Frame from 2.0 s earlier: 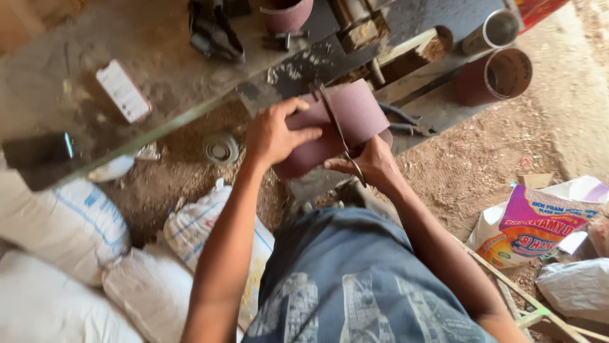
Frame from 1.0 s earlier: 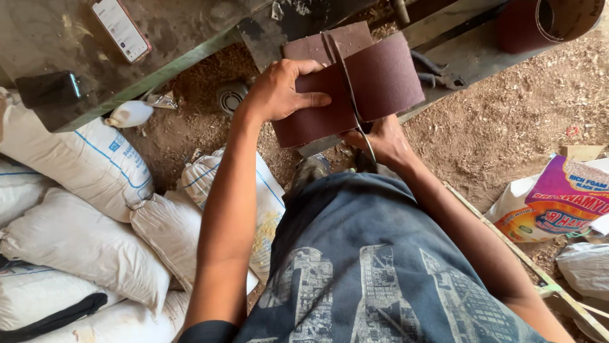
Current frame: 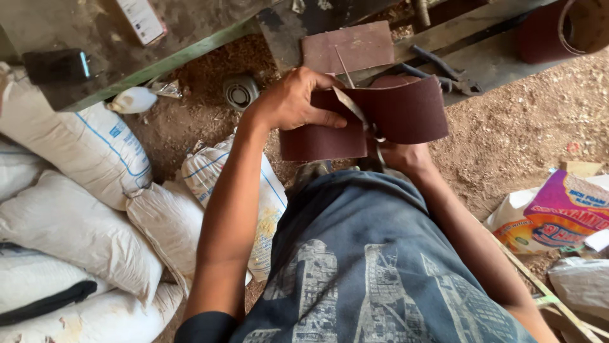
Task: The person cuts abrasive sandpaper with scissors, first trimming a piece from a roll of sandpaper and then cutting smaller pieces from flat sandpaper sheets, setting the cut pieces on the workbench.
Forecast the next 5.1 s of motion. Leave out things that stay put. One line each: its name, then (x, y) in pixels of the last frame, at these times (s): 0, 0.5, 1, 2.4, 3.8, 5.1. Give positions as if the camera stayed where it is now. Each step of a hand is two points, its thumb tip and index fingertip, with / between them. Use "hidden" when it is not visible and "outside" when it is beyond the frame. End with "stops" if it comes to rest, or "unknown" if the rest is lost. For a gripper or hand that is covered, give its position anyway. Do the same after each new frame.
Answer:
large metal scissors: (366, 122) (360, 121) (346, 136) (424, 30) (322, 117) (416, 4)
maroon sandpaper roll: (316, 129) (315, 128) (304, 151) outside outside outside
curled maroon sandpaper piece: (407, 112) (391, 95) (373, 115) (403, 24) (338, 122) (347, 45)
left hand: (343, 127)/(342, 91) (340, 121)/(336, 92) (325, 151)/(326, 126) outside (292, 113)/(288, 109) (334, 64)/(329, 32)
right hand: (366, 137)/(375, 117) (354, 136)/(358, 117) (343, 144)/(347, 133) (388, 55)/(432, 26) (333, 139)/(337, 100) (371, 43)/(377, 34)

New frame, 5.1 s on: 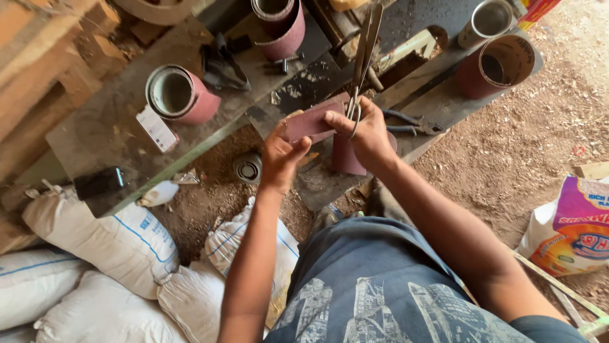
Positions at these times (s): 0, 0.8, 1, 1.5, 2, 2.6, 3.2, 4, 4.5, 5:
large metal scissors: (358, 84) (382, 87) (382, 84) (383, 90) (378, 95) (387, 97) (410, 165) (379, 183) (380, 193) (388, 208)
curled maroon sandpaper piece: (314, 122) (337, 136) (337, 134) (341, 156) (335, 158) (329, 151) (337, 139) (362, 153) (369, 165) (380, 181)
left hand: (306, 139)/(300, 115) (344, 157)/(318, 114) (347, 153)/(339, 138) (347, 170)/(341, 162) (347, 172)/(349, 169) (339, 171)/(339, 165) (344, 154)/(346, 155) (362, 180)/(367, 169) (364, 190)/(368, 185) (376, 201)/(375, 198)
right hand: (331, 118)/(336, 109) (347, 140)/(357, 120) (344, 135)/(359, 123) (347, 141)/(362, 122) (341, 144)/(355, 128) (349, 143)/(360, 120) (411, 174)/(431, 165) (371, 218)/(385, 183) (383, 201)/(390, 199) (378, 217)/(385, 201)

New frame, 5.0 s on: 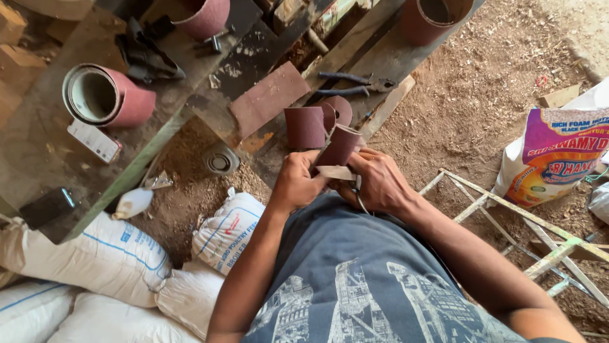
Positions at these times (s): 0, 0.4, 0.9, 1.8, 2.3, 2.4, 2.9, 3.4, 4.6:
large metal scissors: (350, 175) (352, 181) (351, 169) (375, 153) (366, 128) (372, 123) (380, 101) (352, 133) (348, 167)
curled maroon sandpaper piece: (338, 150) (345, 155) (341, 147) (296, 125) (322, 127) (335, 120) (314, 93) (317, 106) (330, 144)
left hand: (337, 171)/(337, 167) (345, 174)/(339, 178) (337, 167)/(340, 164) (293, 133)/(297, 124) (331, 143)/(324, 132) (343, 138)/(346, 119) (333, 109)/(333, 106) (333, 133)/(335, 120) (341, 168)/(346, 163)
right hand: (342, 186)/(347, 169) (350, 187)/(347, 174) (343, 181)/(355, 170) (367, 173)/(377, 162) (353, 146)/(365, 134) (354, 141)/(364, 129) (367, 134)/(380, 108) (344, 163)/(360, 131) (359, 175)/(366, 170)

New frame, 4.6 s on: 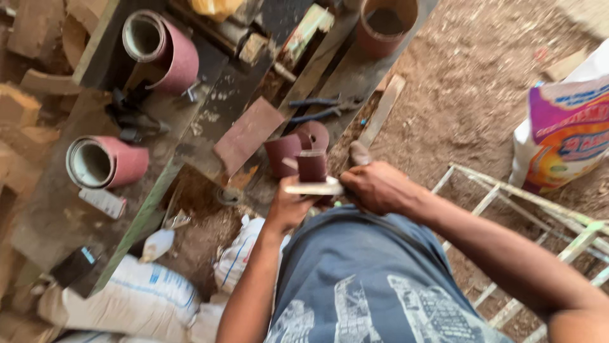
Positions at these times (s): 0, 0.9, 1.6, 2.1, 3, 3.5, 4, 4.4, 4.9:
large metal scissors: (335, 188) (340, 192) (338, 195) (337, 192) (310, 168) (333, 168) (358, 168) (353, 172) (351, 178)
curled maroon sandpaper piece: (312, 170) (319, 176) (317, 182) (320, 177) hidden hidden (342, 142) (344, 150) (336, 155)
left hand: (327, 191)/(331, 185) (336, 197)/(340, 193) (332, 202)/(339, 198) (333, 200)/(338, 199) (285, 172)/(304, 173) (314, 156)/(309, 131) (335, 168)/(343, 159) (335, 175)/(341, 178) (338, 182)/(342, 182)
right hand: (347, 194)/(353, 188) (344, 201)/(354, 192) (343, 202)/(350, 193) (344, 202)/(349, 192) (322, 178)/(316, 161) (324, 163)/(343, 144) (342, 200)/(367, 173) (350, 186)/(364, 178) (347, 190)/(347, 175)

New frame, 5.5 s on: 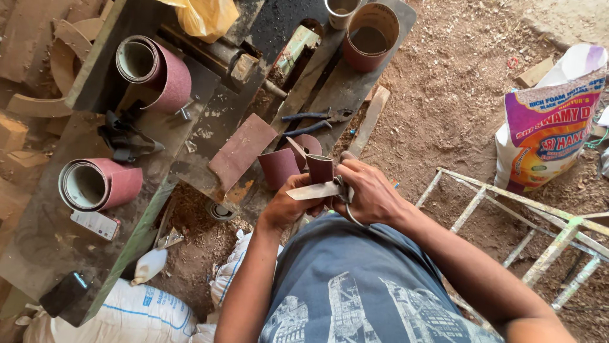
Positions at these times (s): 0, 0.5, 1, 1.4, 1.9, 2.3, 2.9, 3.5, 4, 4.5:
large metal scissors: (335, 189) (344, 160) (270, 173) (267, 187) (306, 159) (356, 131) (383, 119) (369, 126) (372, 109) (390, 141)
curled maroon sandpaper piece: (321, 171) (250, 193) hidden hidden hidden (262, 187) stops
curled maroon sandpaper piece: (279, 168) (279, 168) (261, 178) (246, 187) (300, 185) (338, 165) (359, 155) (332, 164) (327, 151) (307, 132)
left hand: (328, 193)/(334, 188) (269, 197)/(256, 199) (264, 205)/(260, 198) (257, 195)/(255, 184) (287, 193)/(287, 167) (328, 178)/(314, 143) (353, 174)/(345, 165) (342, 183)/(338, 162) (337, 168)/(335, 156) (320, 145)/(317, 143)
right hand: (337, 203)/(340, 181) (336, 173)/(349, 163) (284, 179)/(269, 157) (277, 222)/(265, 180) (296, 190)/(305, 168) (327, 164)/(344, 152) (345, 152)/(373, 134) (333, 157)/(359, 142) (329, 133)/(357, 124) (370, 154)/(378, 147)

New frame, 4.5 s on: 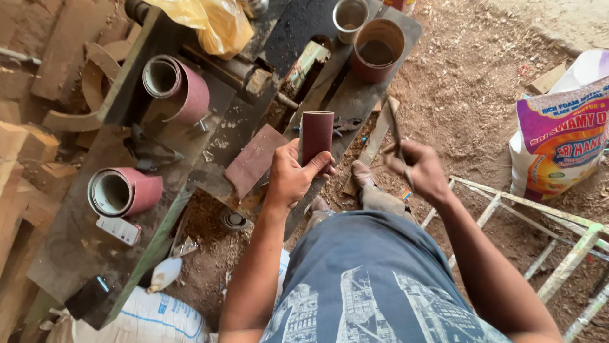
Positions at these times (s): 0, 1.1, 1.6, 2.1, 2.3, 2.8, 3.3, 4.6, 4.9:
large metal scissors: (399, 148) (363, 186) (352, 186) (357, 196) (354, 187) (356, 183) (363, 174) (347, 186) (345, 190)
curled maroon sandpaper piece: (317, 138) (341, 158) (335, 161) (348, 175) (346, 169) (336, 164) (320, 177) (320, 164) (319, 168)
left hand: (329, 152)/(326, 151) (343, 189)/(345, 171) (340, 189)/(342, 174) (347, 195)/(346, 189) (348, 189)/(347, 187) (345, 180)/(349, 177) (317, 177)/(309, 144) (328, 191)/(329, 177) (329, 201)/(331, 185)
right hand: (379, 161)/(386, 155) (355, 205)/(377, 190) (356, 196)/(362, 181) (358, 203)/(364, 198) (358, 195)/(364, 191) (355, 199)/(357, 187) (354, 183)/(355, 161) (344, 219)/(364, 190) (348, 201)/(362, 194)

